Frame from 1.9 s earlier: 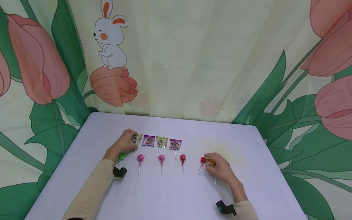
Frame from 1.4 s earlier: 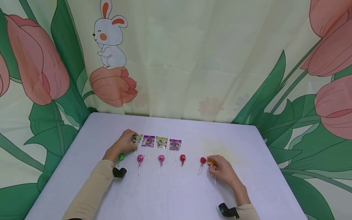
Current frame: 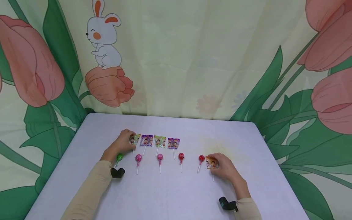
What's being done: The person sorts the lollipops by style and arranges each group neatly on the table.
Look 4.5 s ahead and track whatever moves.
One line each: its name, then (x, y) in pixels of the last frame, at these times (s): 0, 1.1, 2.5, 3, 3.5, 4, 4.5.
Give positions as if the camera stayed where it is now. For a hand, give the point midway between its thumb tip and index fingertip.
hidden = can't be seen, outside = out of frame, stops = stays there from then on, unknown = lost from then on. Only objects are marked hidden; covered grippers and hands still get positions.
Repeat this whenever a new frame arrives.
orange flat-wrapped lollipop: (211, 162) (210, 157) (199, 146) (195, 145) (190, 144) (187, 143) (186, 144)
right hand: (212, 163) (210, 159) (197, 147) (193, 147) (188, 145) stops

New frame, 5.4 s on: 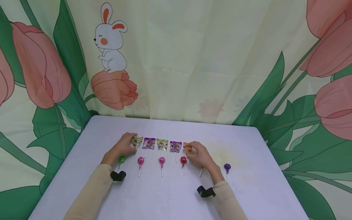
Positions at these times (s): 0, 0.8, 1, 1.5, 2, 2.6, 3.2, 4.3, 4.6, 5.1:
green round lollipop: (122, 159) (122, 159) (122, 159) (122, 159) (122, 159) (122, 159) (122, 159) (122, 159) (128, 160) (132, 161)
left hand: (138, 143) (130, 147) (130, 149) (127, 153) (126, 157) (124, 159) (124, 160) (124, 160) (130, 161) (134, 163)
right hand: (188, 151) (178, 157) (176, 158) (169, 161) (158, 164) (146, 161) (141, 161) (141, 164) stops

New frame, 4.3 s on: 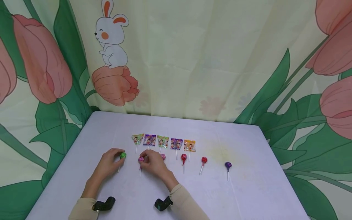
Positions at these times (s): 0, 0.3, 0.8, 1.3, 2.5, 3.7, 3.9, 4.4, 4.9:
green round lollipop: (123, 156) (129, 157) (133, 158) stops
left hand: (125, 157) (130, 158) (134, 160) stops
right hand: (141, 161) (141, 161) (141, 161) (141, 161) (145, 159) (164, 157) stops

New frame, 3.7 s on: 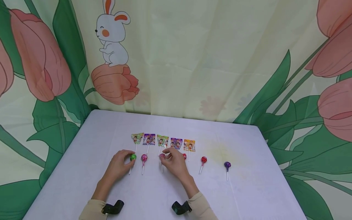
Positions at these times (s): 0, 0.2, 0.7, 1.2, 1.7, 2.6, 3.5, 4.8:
pink round lollipop: (162, 156) (162, 156) (162, 157) (162, 157) (158, 157) (154, 158) stops
right hand: (164, 156) (164, 158) (163, 158) (163, 158) (158, 158) (154, 159) (155, 159) (168, 163)

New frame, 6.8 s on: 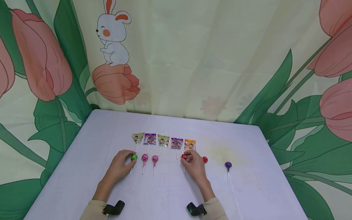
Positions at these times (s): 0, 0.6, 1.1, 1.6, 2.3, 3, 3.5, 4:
red round lollipop: (184, 156) (184, 157) (181, 157) (175, 158) (168, 158) (165, 159) stops
right hand: (185, 158) (184, 157) (180, 158) (175, 159) (168, 159) (165, 160) (165, 160) (170, 160)

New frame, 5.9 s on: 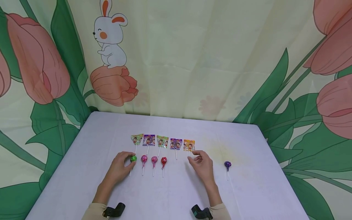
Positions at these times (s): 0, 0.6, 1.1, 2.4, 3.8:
red round lollipop: hidden hidden (204, 159) (203, 159) (183, 161)
right hand: (192, 156) (200, 157) (205, 158) (204, 160) (183, 161)

